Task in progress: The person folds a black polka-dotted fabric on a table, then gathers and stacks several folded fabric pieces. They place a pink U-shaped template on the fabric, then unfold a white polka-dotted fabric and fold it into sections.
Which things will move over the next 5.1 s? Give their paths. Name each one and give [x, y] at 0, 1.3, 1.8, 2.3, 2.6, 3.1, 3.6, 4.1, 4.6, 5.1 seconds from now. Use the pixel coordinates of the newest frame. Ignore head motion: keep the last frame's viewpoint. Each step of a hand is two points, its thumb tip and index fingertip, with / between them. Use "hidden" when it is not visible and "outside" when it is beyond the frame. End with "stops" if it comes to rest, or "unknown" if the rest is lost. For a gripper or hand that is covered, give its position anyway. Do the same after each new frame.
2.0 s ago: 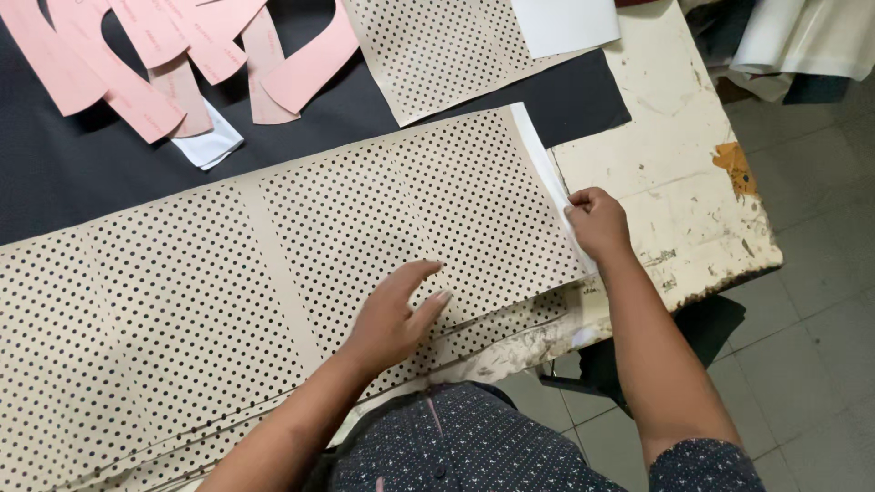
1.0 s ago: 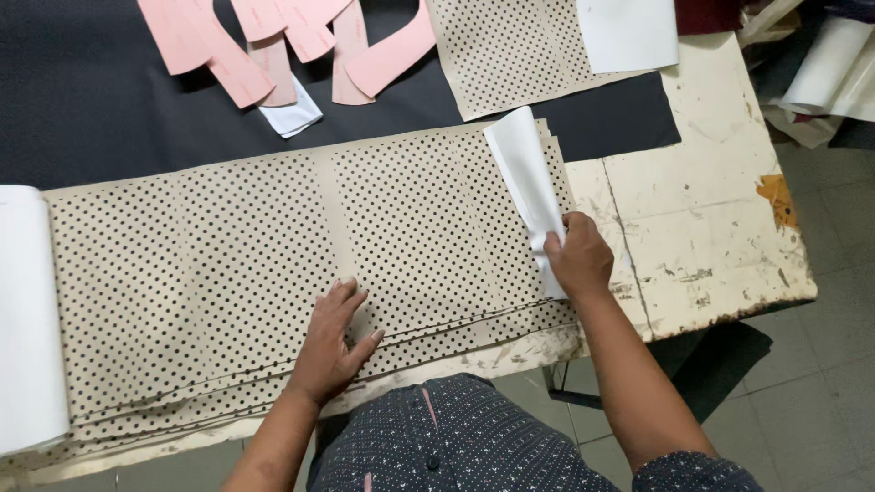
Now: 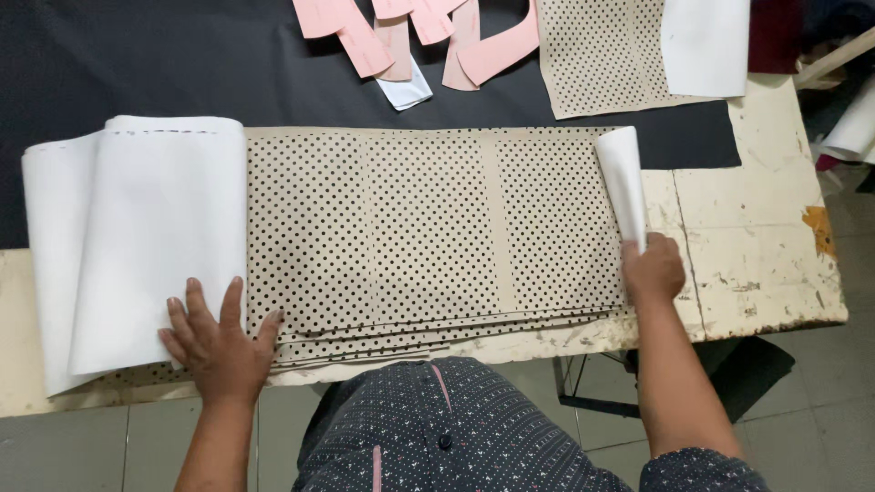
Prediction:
short beige polka-dot sheet with white backing: [451, 230] [419, 226] [401, 228] [481, 225] [463, 238] [463, 237] [466, 240] [444, 242] [420, 241] [452, 227]
long layered beige polka-dot fabric with white backing: [178, 249] [153, 242] [143, 247] [228, 239] [218, 244] [223, 238] [232, 240] [233, 240] [248, 243] [284, 244]
left hand: [276, 317]/[236, 284] [193, 308]/[131, 294] [226, 309]/[157, 288] [183, 288]/[170, 283] [168, 298]/[153, 297] [174, 298]/[160, 300] [178, 298]/[157, 301] [175, 300]/[155, 303] [180, 301]/[162, 302] [186, 303]/[166, 305]
right hand: [621, 238]/[643, 238] [557, 253]/[588, 243] [513, 252]/[546, 240] [643, 242]/[664, 225] [615, 267]/[632, 259] [638, 260]/[660, 259] [629, 250]/[643, 252] [572, 258]/[594, 254] [458, 275]/[489, 253] [478, 267]/[505, 245]

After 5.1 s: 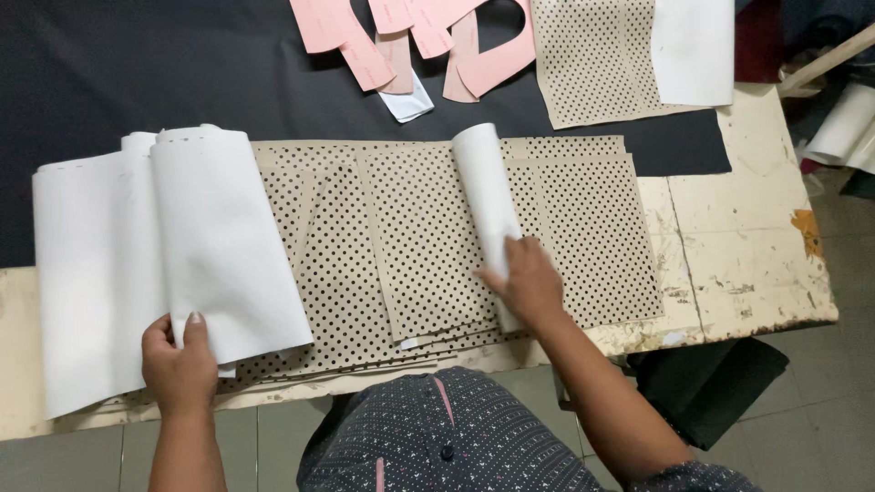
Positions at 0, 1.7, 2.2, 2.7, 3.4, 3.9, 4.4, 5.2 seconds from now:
short beige polka-dot sheet with white backing: [458, 235] [772, 451] [797, 393] [771, 390] [736, 378] stops
long layered beige polka-dot fabric with white backing: [287, 253] [381, 233] [381, 233] [381, 233] [381, 233] [361, 252] [364, 247] [298, 255]
right hand: [481, 273]/[507, 251] [747, 421]/[744, 429] [761, 349]/[749, 358] [743, 364]/[722, 371] [422, 274]/[450, 241] [327, 287]/[327, 253] [326, 243]/[324, 215] [359, 259]/[379, 236]

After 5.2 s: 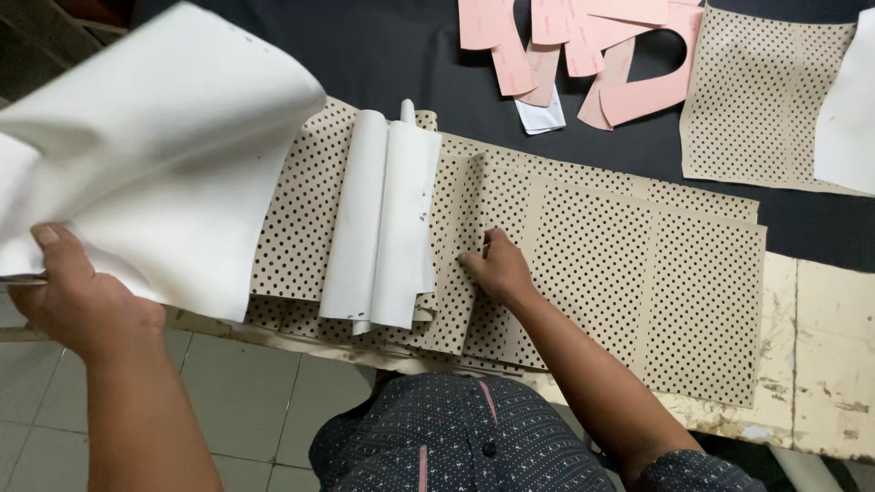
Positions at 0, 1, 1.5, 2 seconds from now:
long layered beige polka-dot fabric with white backing: [396, 232] [396, 225] [356, 228] [401, 243]
left hand: [42, 233]/[30, 233] [85, 260]/[95, 259] [94, 267]/[75, 259] [277, 287]/[253, 268]
right hand: [460, 255]/[483, 237] [432, 211]/[429, 201] [318, 257]/[308, 233] [639, 303]/[669, 300]

